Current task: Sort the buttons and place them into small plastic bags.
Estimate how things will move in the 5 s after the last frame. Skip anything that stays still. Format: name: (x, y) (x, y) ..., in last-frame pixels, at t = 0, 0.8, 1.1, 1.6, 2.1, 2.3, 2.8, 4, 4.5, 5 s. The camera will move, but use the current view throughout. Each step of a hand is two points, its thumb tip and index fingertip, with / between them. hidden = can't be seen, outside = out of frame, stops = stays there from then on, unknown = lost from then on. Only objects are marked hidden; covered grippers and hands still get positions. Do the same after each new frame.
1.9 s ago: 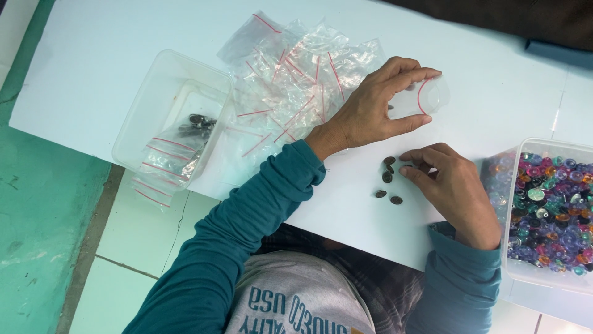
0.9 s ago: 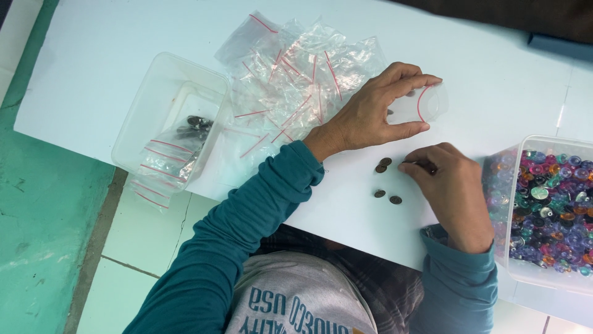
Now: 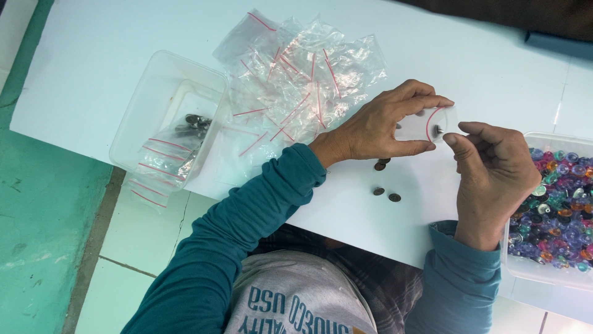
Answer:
small clear zip bag with red seal: (424, 125) (419, 97) (418, 97) (421, 104) (425, 120) (424, 122) (426, 124) (422, 113) (423, 112) (425, 122)
pair of dark round metal buttons: (437, 131) (393, 102) (391, 101) (394, 105) hidden hidden hidden hidden hidden hidden
pair of dark round metal buttons: (381, 164) (381, 164) (381, 164) (421, 162) (464, 132) (462, 134) (449, 130) hidden hidden hidden
pair of dark round metal buttons: (386, 194) (386, 194) (386, 194) (386, 194) (386, 194) (386, 194) (386, 194) (386, 194) (422, 165) (462, 132)
left hand: (431, 150)/(450, 103) (429, 120)/(440, 74) (428, 119)/(440, 73) (428, 127)/(443, 81) (431, 144)/(450, 98) (432, 145)/(450, 100) (433, 148)/(451, 103) (429, 136)/(445, 91) (429, 138)/(444, 92) (431, 146)/(450, 102)
right hand: (449, 130)/(465, 129) (448, 131)/(451, 129) (379, 176)/(382, 151) (398, 154)/(397, 145) (454, 127)/(464, 121) (451, 128)/(463, 118) (451, 130)/(466, 113) (475, 132)/(475, 131) (336, 220)/(331, 214) (453, 131)/(464, 119)

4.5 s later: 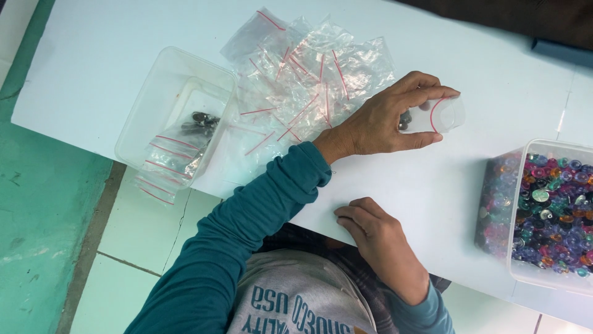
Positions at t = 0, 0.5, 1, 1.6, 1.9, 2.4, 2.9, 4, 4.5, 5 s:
small clear zip bag with red seal: (432, 115) (434, 124) (427, 114) (427, 125) (471, 110) (471, 113) (475, 109) (465, 112) (467, 110) (457, 108)
pair of dark round metal buttons: (430, 167) (471, 135) hidden hidden hidden hidden hidden hidden hidden hidden
left hand: (437, 140)/(454, 95) (439, 149)/(460, 105) (432, 119)/(454, 93) (420, 91)/(463, 99) (436, 141)/(456, 112) (440, 136)/(439, 131) (440, 122)/(441, 118) (443, 119)/(432, 127) (443, 133)/(440, 130) (440, 112)/(438, 112)
right hand: (342, 220)/(337, 214) (462, 134)/(474, 122) (481, 110)/(491, 100) (407, 132)/(419, 129) (460, 121)/(463, 115) (460, 120)/(459, 111) (468, 116)/(463, 105) (452, 121)/(455, 118) (467, 117)/(461, 115) (448, 123)/(454, 121)

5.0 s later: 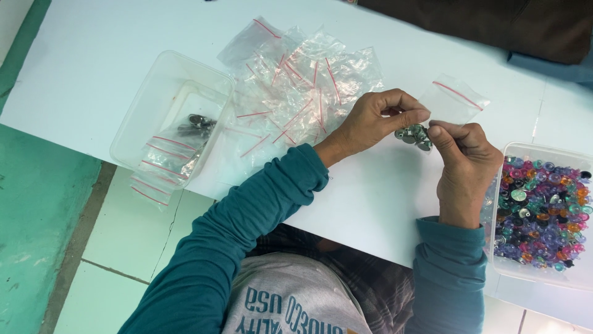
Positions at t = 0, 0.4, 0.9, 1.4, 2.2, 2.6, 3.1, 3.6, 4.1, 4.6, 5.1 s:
small clear zip bag with red seal: (439, 114) (442, 114) (450, 114) (450, 118) (441, 121) (434, 114) (429, 118) (428, 121) (433, 120) (422, 125) (418, 126)
left hand: (424, 117)/(422, 118) (424, 120)/(423, 123) (426, 125)/(429, 123) (427, 127)/(430, 128) (426, 128)/(425, 129) (424, 120)/(421, 123) (420, 119)/(421, 121) (424, 118)/(415, 126) (425, 122)/(420, 128) (424, 118)/(424, 119) (423, 119)/(424, 121)
right hand: (431, 128)/(437, 126) (422, 133)/(427, 136) (430, 130)/(435, 130) (436, 126)/(441, 122) (445, 126)/(451, 122) (422, 132)/(429, 126) (405, 136)/(413, 143) (438, 126)/(441, 127) (446, 126)/(450, 131) (432, 129)/(438, 126) (440, 127)/(446, 127)

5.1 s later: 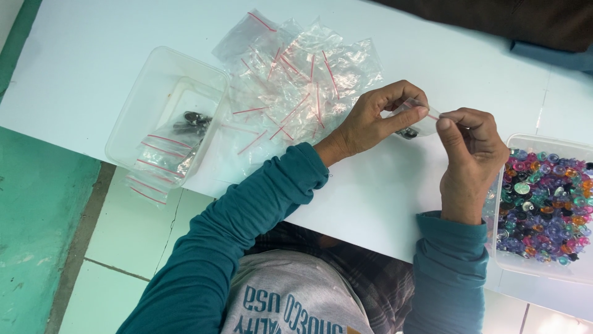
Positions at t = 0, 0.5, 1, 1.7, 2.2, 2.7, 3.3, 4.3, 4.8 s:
small clear zip bag with red seal: (418, 119) (419, 124) (421, 124) (414, 120) (227, 101) (183, 117) (176, 124) stops
left hand: (423, 111)/(424, 114) (421, 109)/(423, 104) (420, 109)/(425, 104) (336, 195)/(349, 177) (175, 154)/(188, 135) (170, 151)/(179, 139) (255, 169)/(262, 151) (508, 186)/(524, 168) (474, 197)/(498, 179)
right hand: (441, 120)/(447, 120) (379, 133)/(389, 133) (382, 129)/(388, 131) (402, 125)/(402, 127) (207, 102)/(206, 98) (161, 109)/(163, 105) (262, 158)/(259, 141) (540, 209)/(562, 173) (528, 244)/(561, 186)

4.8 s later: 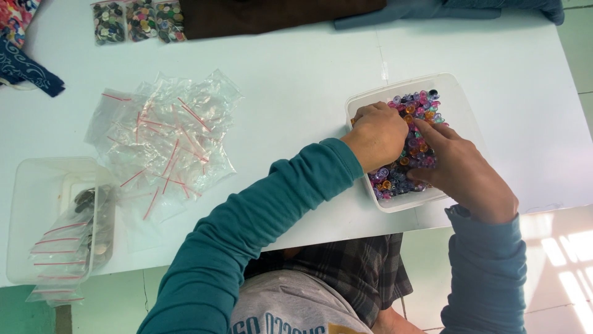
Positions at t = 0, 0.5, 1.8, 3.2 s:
left hand: (372, 155)/(385, 131) (395, 160)/(411, 112) (392, 134)/(410, 132) (399, 142)/(394, 138)
right hand: (412, 176)/(413, 118) (416, 156)/(415, 106) (443, 137)/(436, 127) (422, 158)/(421, 154)

